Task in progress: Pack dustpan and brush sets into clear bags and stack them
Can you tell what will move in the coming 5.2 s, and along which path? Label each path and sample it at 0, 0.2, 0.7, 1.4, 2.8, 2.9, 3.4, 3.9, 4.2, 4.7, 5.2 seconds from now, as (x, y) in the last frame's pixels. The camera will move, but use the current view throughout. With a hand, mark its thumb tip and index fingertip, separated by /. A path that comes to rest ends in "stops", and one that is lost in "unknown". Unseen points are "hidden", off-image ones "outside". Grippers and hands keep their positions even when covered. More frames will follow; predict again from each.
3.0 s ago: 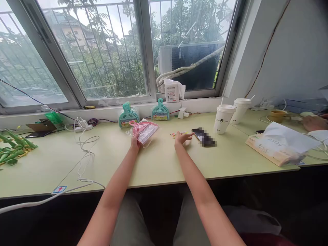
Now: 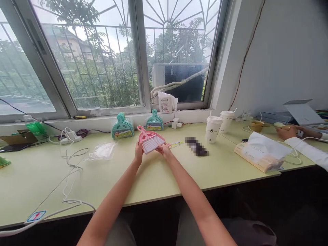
pink dustpan: (150, 139) (149, 139) (156, 136) (150, 141) (141, 153) (143, 161) (144, 168) (142, 156) (142, 158) (163, 160) (160, 161)
pink hand brush: (151, 141) (149, 140) (157, 136) (153, 143) (162, 148) (166, 155) (166, 156) (169, 156) (165, 155) (162, 159) (160, 161)
right hand: (158, 144)/(161, 140) (162, 140)/(164, 135) (154, 141)/(154, 135) (153, 139)/(156, 139) (163, 140)/(166, 141) (164, 145)/(167, 146) (162, 147)/(167, 148) (164, 152)/(167, 148) (162, 148)/(164, 147) (156, 154)/(158, 152) (153, 155)/(155, 155)

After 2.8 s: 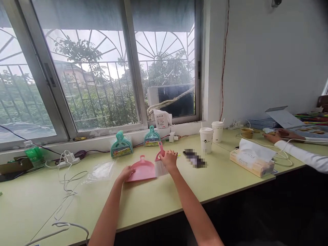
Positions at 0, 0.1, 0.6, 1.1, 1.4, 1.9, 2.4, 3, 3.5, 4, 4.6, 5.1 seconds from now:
pink dustpan: (142, 170) (144, 178) (145, 186) (143, 173) (143, 175) (163, 175) (160, 177) (161, 176) (161, 176) (162, 173) (154, 165) (137, 161)
pink hand brush: (161, 163) (166, 169) (167, 171) (169, 170) (166, 170) (163, 174) (160, 177) (161, 176) (161, 176) (162, 173) (154, 167) (138, 161)
colorful label card: (175, 158) (175, 158) (175, 158) (175, 158) (175, 158) (175, 158) (175, 158) (175, 158) (175, 158) (175, 158) (175, 158) (159, 163)
left hand: (136, 166)/(135, 167) (136, 167)/(135, 171) (145, 170)/(144, 170) (134, 168)/(132, 172) (135, 169)/(134, 173) (148, 172)/(151, 170) (148, 171)/(151, 171) stops
right hand: (162, 155)/(165, 155) (163, 160)/(166, 160) (162, 162)/(167, 162) (164, 167)/(167, 163) (162, 163)/(164, 161) (157, 169)/(159, 168) (154, 171)/(155, 170) (154, 171)/(155, 170) (155, 170)/(155, 170) (156, 172)/(156, 169) (155, 158)/(155, 157) (158, 167)/(155, 163)

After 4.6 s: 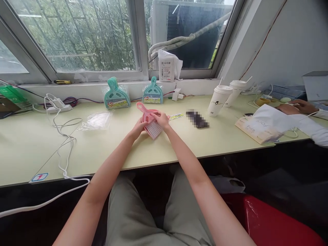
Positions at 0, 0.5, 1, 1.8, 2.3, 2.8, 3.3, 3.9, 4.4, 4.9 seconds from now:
pink dustpan: (151, 121) (132, 115) (138, 113) (138, 113) (141, 114) (144, 115) (145, 116) (147, 116) (146, 122) (146, 120)
pink hand brush: (151, 123) (132, 115) (138, 113) (138, 113) (141, 114) (144, 115) (145, 116) (147, 116) (146, 121) (146, 120)
colorful label card: (176, 117) (157, 119) (146, 111) (146, 115) (149, 116) (151, 116) (151, 117) (153, 116) (152, 120) (152, 120)
clear plastic bag: (97, 121) (97, 121) (97, 121) (97, 121) (97, 121) (95, 121) (100, 125) (119, 120) (117, 120) (116, 120)
left hand: (150, 122)/(150, 116) (131, 117)/(129, 115) (138, 113)/(138, 112) (142, 120)/(138, 111) (144, 120)/(141, 111) (105, 121)/(105, 117) (118, 122)/(117, 114) (128, 120)/(131, 122) (123, 124)/(121, 123) (120, 119)/(120, 120)
right hand: (153, 113)/(153, 113) (155, 123)/(152, 119) (144, 118)/(143, 111) (148, 116)/(150, 112) (149, 119)/(149, 114) (151, 120)/(152, 115) (151, 120)/(152, 115) (154, 119)/(154, 115) (154, 123)/(153, 119) (153, 122)/(153, 118)

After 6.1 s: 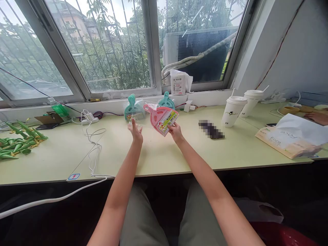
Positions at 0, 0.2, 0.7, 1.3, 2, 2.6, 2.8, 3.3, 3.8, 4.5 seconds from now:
pink dustpan: (161, 119) (160, 120) (158, 122) (160, 119) (161, 119) (163, 118) (163, 119) (161, 120) (151, 122) (153, 123)
pink hand brush: (161, 119) (160, 120) (158, 122) (160, 119) (161, 119) (163, 118) (163, 119) (161, 120) (151, 122) (153, 123)
colorful label card: (167, 122) (165, 123) (164, 124) (168, 123) (167, 123) (168, 123) (168, 123) (165, 125) (155, 126) (155, 126)
clear plastic bag: (140, 118) (139, 116) (150, 119) (157, 120) (159, 119) (160, 119) (161, 120) (159, 121) (150, 123) (153, 124)
right hand: (166, 125)/(169, 122) (165, 125)/(168, 122) (164, 126)/(166, 122) (166, 125)/(168, 121) (168, 125)/(169, 121) (167, 123)/(170, 121) (167, 124)/(170, 121) (166, 123)/(167, 122) (165, 135)/(158, 132) (172, 129)/(170, 129)

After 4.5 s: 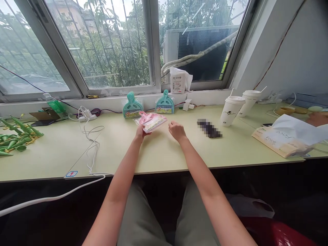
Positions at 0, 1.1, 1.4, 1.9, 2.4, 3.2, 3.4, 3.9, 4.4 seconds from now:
pink dustpan: (152, 122) (155, 126) (155, 126) (157, 128) (160, 122) (156, 121) (151, 121) (132, 113) (131, 109)
pink hand brush: (152, 122) (156, 125) (155, 126) (157, 127) (160, 122) (156, 121) (151, 122) (132, 113) (131, 110)
colorful label card: (154, 124) (157, 129) (156, 129) (158, 131) (163, 128) (156, 129) (151, 129) (133, 119) (132, 115)
clear plastic bag: (152, 122) (155, 127) (155, 127) (157, 129) (160, 123) (156, 122) (151, 123) (132, 114) (131, 110)
left hand: (146, 127)/(147, 124) (148, 128)/(148, 127) (147, 129)/(149, 128) (151, 132)/(154, 128) (155, 133)/(157, 126) (150, 129)/(147, 127) (143, 127)/(142, 127) (127, 120)/(126, 120) (125, 115)/(122, 112)
right hand: (171, 128)/(169, 127) (170, 128)/(169, 125) (168, 126)/(168, 127) (169, 125)/(168, 126) (172, 120)/(171, 120) (167, 128)/(168, 127) (162, 128)/(161, 128) (144, 118)/(145, 117) (142, 114)/(142, 105)

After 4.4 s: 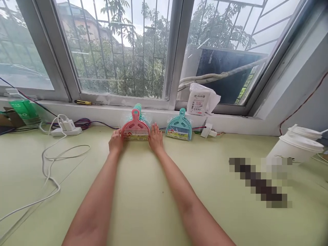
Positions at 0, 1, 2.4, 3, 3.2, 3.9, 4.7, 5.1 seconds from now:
bagged teal dustpan set: (179, 127) (179, 127) (165, 148) (152, 151) (158, 158) (160, 159) (158, 151) (166, 149)
bagged teal dustpan set: hidden hidden (185, 125) (182, 124) (180, 125) (179, 125) (197, 126) (197, 126)
left hand: (125, 135)/(121, 130) (123, 132)/(120, 124) (167, 143)/(163, 142) (150, 155)/(148, 148) (153, 154)/(151, 146) (155, 155)/(153, 147) (156, 162)/(154, 154) (169, 164)/(170, 160)
right hand: (150, 136)/(152, 124) (149, 135)/(144, 126) (192, 142)/(185, 144) (187, 139)/(187, 137) (183, 136)/(185, 132) (183, 142)/(179, 133) (178, 170)/(174, 171) (192, 167)/(195, 156)

